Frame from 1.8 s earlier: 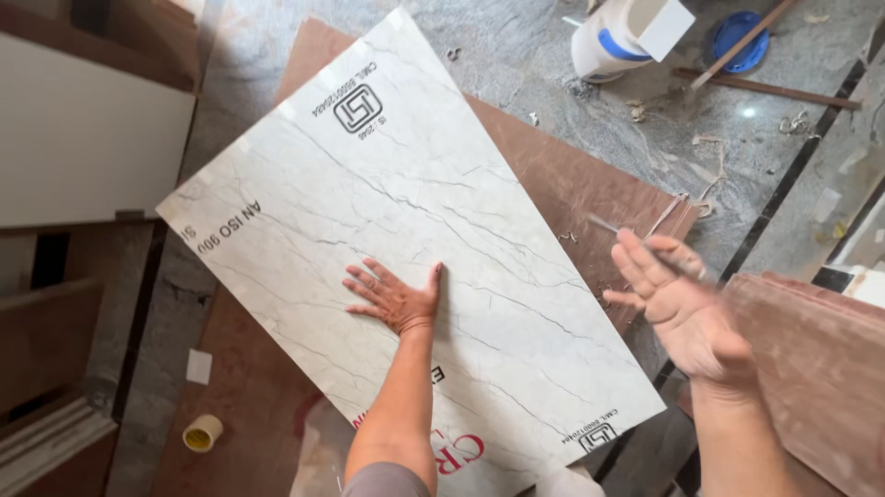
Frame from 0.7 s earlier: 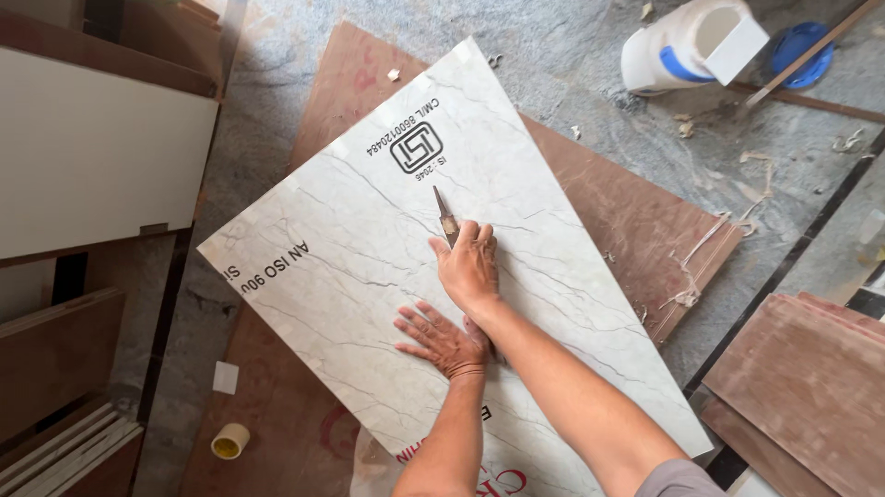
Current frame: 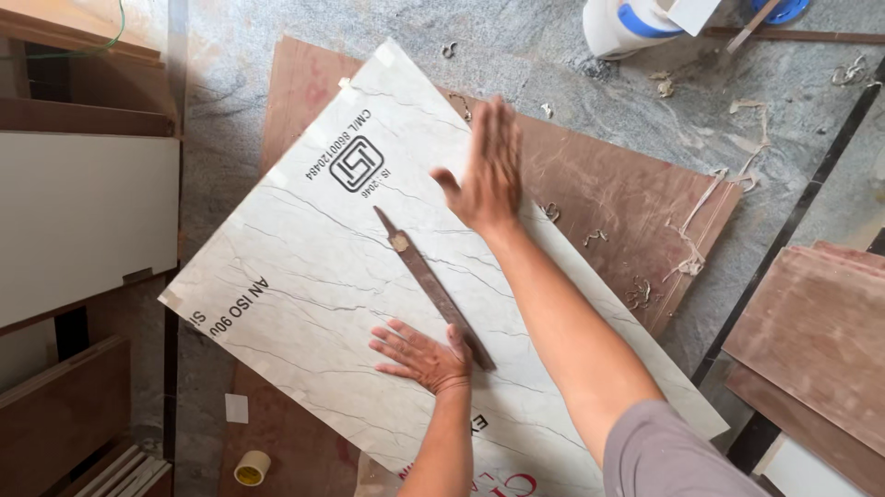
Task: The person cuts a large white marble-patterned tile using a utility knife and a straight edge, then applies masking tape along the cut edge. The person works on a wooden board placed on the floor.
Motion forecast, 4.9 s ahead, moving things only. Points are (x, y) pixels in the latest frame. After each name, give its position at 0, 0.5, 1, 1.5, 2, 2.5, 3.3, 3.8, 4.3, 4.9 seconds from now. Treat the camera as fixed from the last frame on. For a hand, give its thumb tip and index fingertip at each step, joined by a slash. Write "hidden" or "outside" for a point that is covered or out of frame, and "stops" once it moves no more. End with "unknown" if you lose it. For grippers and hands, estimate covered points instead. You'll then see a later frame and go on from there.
white marble-patterned laminated panel: (408, 304) (423, 291) (421, 320) (405, 302) (409, 308) (404, 303) (400, 293) stops
flat metal file: (436, 290) (436, 290) (436, 290) (410, 272) (646, 157) (499, 116) (471, 70) (428, 71) (384, 39) (363, 21)
left hand: (449, 314)/(381, 315) (443, 312)/(373, 315) (426, 316)/(365, 317) (428, 314)/(368, 310) (456, 293)/(365, 286) (458, 292)/(373, 284) (467, 295)/(377, 283) stops
right hand: (429, 165)/(488, 88) (672, 351)/(733, 321) (583, 363)/(598, 339) (410, 283)/(426, 260) (616, 125)/(611, 172) (470, 86)/(506, 130) (435, 35)/(488, 88) (389, 35)/(433, 85) (335, 9)/(385, 52) outside/(347, 10)

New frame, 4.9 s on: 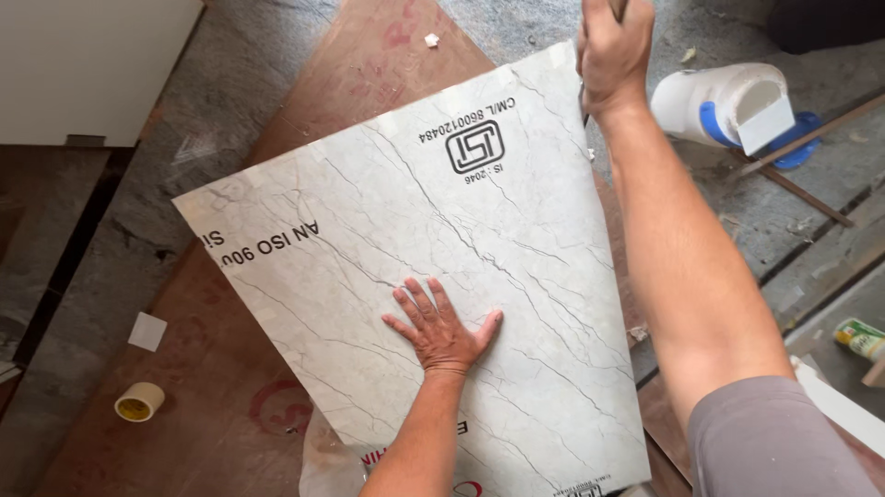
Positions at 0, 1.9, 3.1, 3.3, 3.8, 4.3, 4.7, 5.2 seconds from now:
flat metal file: (597, 41) (684, 35) (619, 200) (591, 206) (592, 210) (592, 247) (607, 288) (621, 327)
left hand: (502, 309)/(421, 267) (501, 306)/(418, 263) (489, 296)/(406, 257) stops
right hand: outside/(577, 18) outside/(737, 9) (628, 251)/(639, 200) (610, 253)/(614, 198) (611, 246)/(614, 194) (596, 255)/(598, 209) (618, 322)/(622, 270) (635, 368)/(639, 316)

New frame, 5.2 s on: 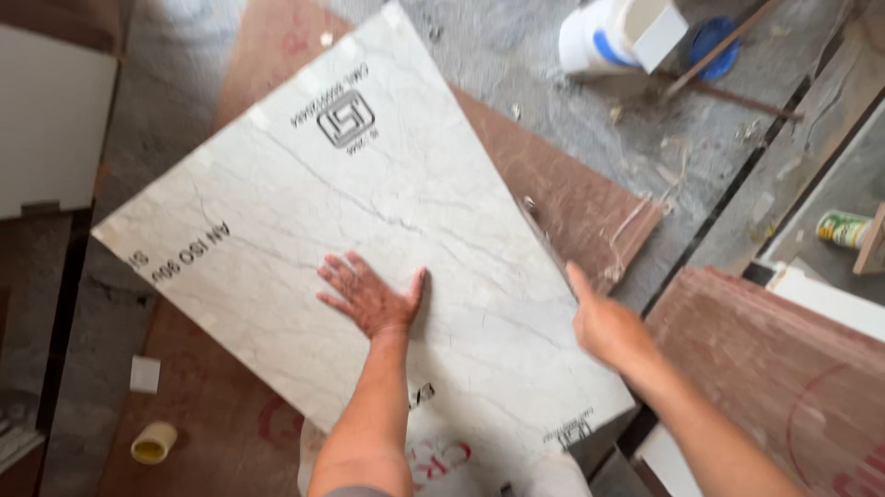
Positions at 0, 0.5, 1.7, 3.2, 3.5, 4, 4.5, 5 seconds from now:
white marble-patterned laminated panel: (357, 260) (353, 259) (362, 247) (388, 264) (387, 268) (386, 265) (399, 276) (429, 307)
flat metal file: (564, 269) (579, 272) (596, 328) (628, 410) (613, 385) (618, 390) (682, 449) outside
left hand: (427, 263)/(339, 244) (423, 265)/(336, 246) (417, 264)/(329, 249) (407, 261)/(318, 247) (408, 260)/(320, 246) (406, 262)/(316, 250) (417, 253)/(327, 243) (478, 331)/(423, 279)
right hand: (581, 304)/(576, 255) (591, 321)/(589, 275) (616, 376)/(614, 334) (657, 457)/(648, 413) (632, 420)/(622, 381) (641, 440)/(634, 400) (679, 469)/(676, 442) outside

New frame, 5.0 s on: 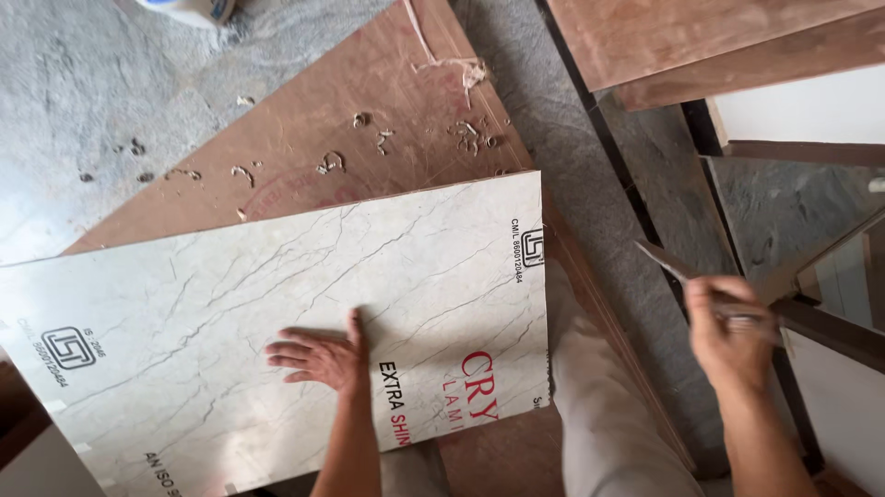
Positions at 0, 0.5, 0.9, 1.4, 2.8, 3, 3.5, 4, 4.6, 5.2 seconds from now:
white marble-patterned laminated panel: (290, 338) (315, 327) (319, 328) (314, 330) (305, 339) (306, 337) (302, 337) (302, 338) (308, 326) (307, 334)
flat metal file: (708, 290) (606, 260) (571, 246) (580, 246) (557, 176) (587, 184) (580, 164) (624, 180) (599, 283) (559, 287)
left hand: (356, 300)/(268, 328) (371, 299)/(287, 320) (375, 305)/(288, 322) (372, 303)/(287, 321) (380, 308)/(292, 326) stops
right hand: (692, 281)/(696, 279) (615, 242)/(603, 265) (577, 230)/(574, 253) (586, 226)/(587, 252) (547, 150)/(555, 180) (578, 147)/(582, 181) (570, 125)/(579, 160) (619, 164)/(618, 170) (610, 313)/(614, 285) (559, 297)/(564, 265)

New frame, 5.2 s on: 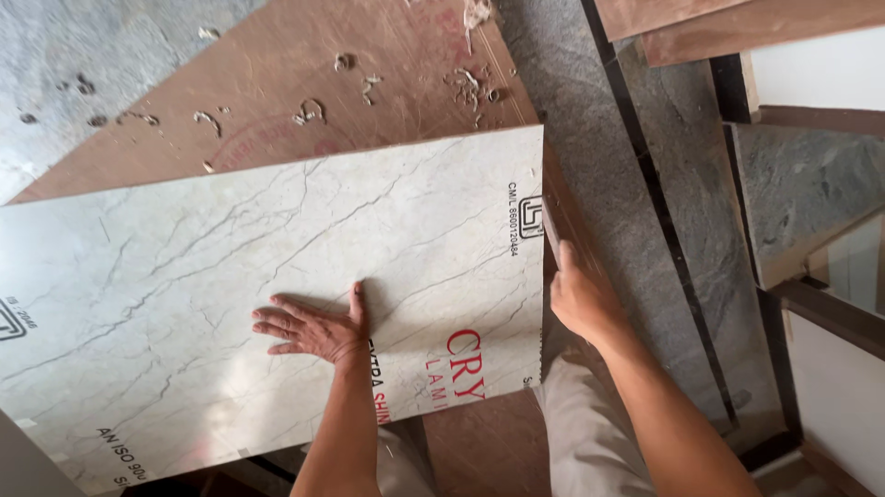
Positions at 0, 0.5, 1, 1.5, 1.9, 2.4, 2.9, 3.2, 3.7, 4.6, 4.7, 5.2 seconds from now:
white marble-patterned laminated panel: (270, 304) (263, 306) (270, 303) (281, 294) (289, 288) (300, 288) (298, 282) (295, 284) (301, 280) stops
flat metal file: (560, 262) (587, 267) (577, 296) (540, 310) (537, 348) (540, 375) (556, 351) (529, 355) (529, 370) (518, 403) (524, 423) (523, 425)
left hand: (359, 273)/(257, 291) (360, 272)/(261, 289) (356, 272)/(260, 292) (348, 270)/(252, 289) (339, 275)/(249, 295) (336, 276)/(249, 294) (335, 273)/(248, 293) (333, 276)/(248, 293) (332, 275)/(245, 294) (321, 277)/(234, 300) stops
right hand: (560, 274)/(568, 238) (578, 293)/(591, 255) (571, 319)/(580, 279) (540, 327)/(547, 290) (532, 374)/(545, 339) (550, 407)/(562, 372) (547, 387)/(558, 352) (525, 372)/(538, 340) (527, 394)/(537, 362) (518, 426)/(528, 397) (524, 447)/(533, 416) (523, 457)/(532, 422)

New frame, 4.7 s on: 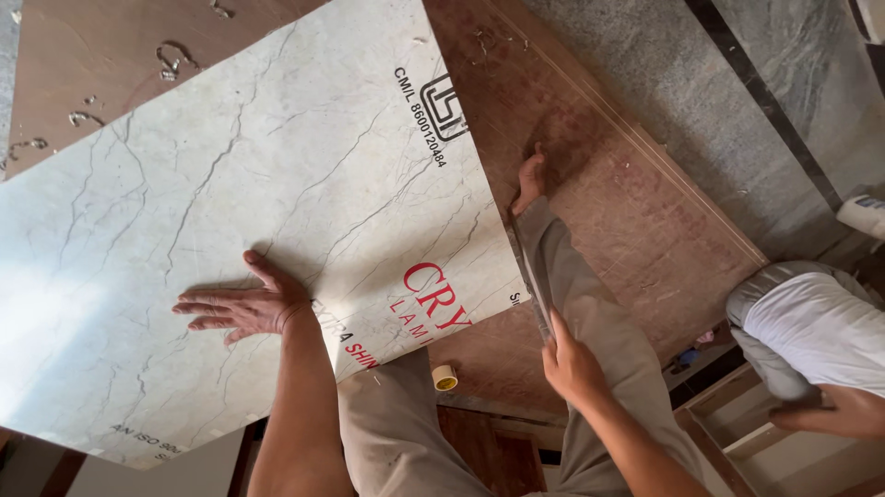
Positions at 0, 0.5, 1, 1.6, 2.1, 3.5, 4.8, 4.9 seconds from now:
white marble-patterned laminated panel: (238, 251) (234, 249) (233, 247) (243, 234) (240, 267) (296, 296) (252, 295) (263, 294)
flat metal file: (541, 315) (541, 316) (583, 283) (578, 182) (665, 181) hidden hidden hidden
left hand: (248, 244)/(179, 294) (246, 248)/(176, 299) (238, 250)/(171, 298) (240, 247)/(172, 297) (357, 222)/(283, 267) (418, 383)/(387, 382) (346, 371)/(363, 360) (357, 379)/(376, 369)
right hand: (545, 339)/(550, 305) (547, 348)/(550, 310) (579, 326)/(588, 286) (592, 209)/(587, 178) (681, 196)/(668, 171) (566, 97)/(558, 66) outside outside

